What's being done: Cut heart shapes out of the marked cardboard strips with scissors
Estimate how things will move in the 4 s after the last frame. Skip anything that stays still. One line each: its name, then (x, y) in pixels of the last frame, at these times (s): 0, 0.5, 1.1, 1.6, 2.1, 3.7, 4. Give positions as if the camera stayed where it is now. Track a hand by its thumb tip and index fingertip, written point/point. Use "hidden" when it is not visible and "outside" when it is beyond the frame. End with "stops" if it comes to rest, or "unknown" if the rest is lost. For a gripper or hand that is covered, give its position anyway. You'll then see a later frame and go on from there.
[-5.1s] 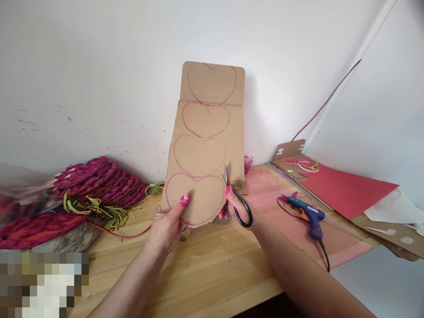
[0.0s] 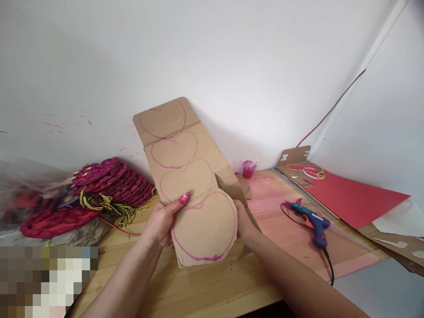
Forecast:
cardboard strip marked with hearts: (185, 175) (155, 160) (191, 164) (191, 162) (195, 164) (178, 156) hidden
black-handled scissors: hidden (222, 215) (233, 195) (262, 228) (254, 213) (243, 210) (215, 263)
long curved cardboard offcut: hidden hidden hidden hidden hidden (193, 290) (189, 305)
left hand: (191, 196)/(189, 192) (160, 185)/(157, 178) (173, 185)/(172, 190) (167, 186)/(163, 193) (171, 187)/(165, 197) (162, 181)/(159, 187) unknown
right hand: (221, 208)/(223, 216) (214, 226)/(225, 231) (215, 204)/(228, 207) (247, 231)/(268, 232) (235, 206)/(260, 201) (236, 221)/(250, 220) (223, 270)/(220, 256)

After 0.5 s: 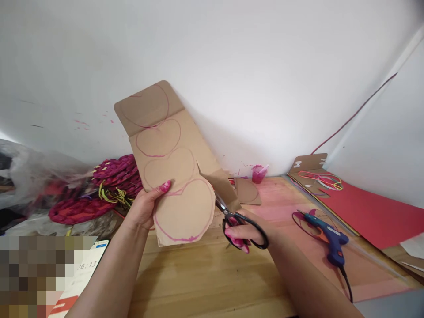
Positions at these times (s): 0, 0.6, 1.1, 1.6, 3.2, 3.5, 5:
cardboard strip marked with hearts: (169, 159) (202, 165) (203, 163) (207, 166) (190, 156) hidden (216, 169)
black-handled scissors: (232, 219) (244, 199) (273, 236) (266, 220) (252, 216) (221, 267) (212, 249)
long curved cardboard offcut: hidden hidden hidden hidden (199, 292) (194, 306) (169, 239)
left hand: (172, 184)/(169, 176) (184, 185)/(183, 189) (179, 185)/(174, 192) (184, 187)/(176, 196) (174, 180)/(170, 186) unknown
right hand: (223, 229)/(234, 236) (225, 207)/(237, 211) (257, 239)/(279, 241) (247, 211)/(272, 208) (245, 227)/(260, 227) (229, 275)/(227, 261) (220, 259)/(218, 251)

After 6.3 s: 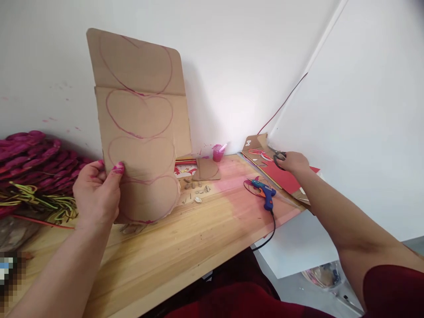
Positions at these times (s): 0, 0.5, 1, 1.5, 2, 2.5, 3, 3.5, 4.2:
cardboard strip marked with hearts: (142, 126) (159, 132) (169, 131) (199, 134) (190, 140) (193, 125) (189, 133) (201, 147) (207, 149)
black-handled scissors: (278, 155) (219, 169) (196, 176) (217, 169) (206, 176) (194, 179) (187, 194) stops
long curved cardboard offcut: (266, 147) (254, 160) stops
left hand: (126, 166)/(113, 163) (130, 164)/(122, 162) (140, 167)/(134, 157) (165, 181)/(171, 168) (152, 173)/(154, 167) (133, 164)/(135, 159) (120, 160)/(111, 154) (137, 167)/(128, 158) (137, 168)/(129, 156)
right hand: (277, 160)/(282, 163) (200, 178)/(210, 177) (175, 179)/(192, 185) (198, 164)/(209, 169) (185, 175)/(192, 180) (173, 191)/(182, 192) (172, 202)/(185, 201) (176, 197)/(189, 198) (177, 197)/(190, 202)

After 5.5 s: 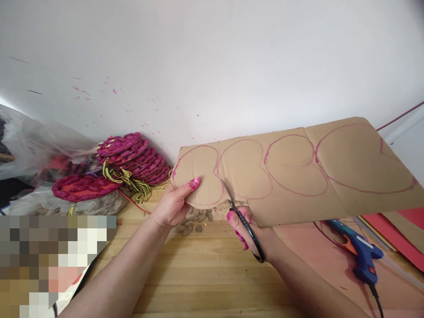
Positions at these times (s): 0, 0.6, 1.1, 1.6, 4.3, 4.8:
cardboard strip marked with hearts: (278, 173) (282, 172) (287, 182) (286, 182) (279, 185) (282, 185)
left hand: (201, 179)/(196, 165) (199, 178)/(194, 161) (205, 183)/(200, 167) (205, 183)/(200, 165) (206, 180)/(202, 175) (207, 181)/(203, 175)

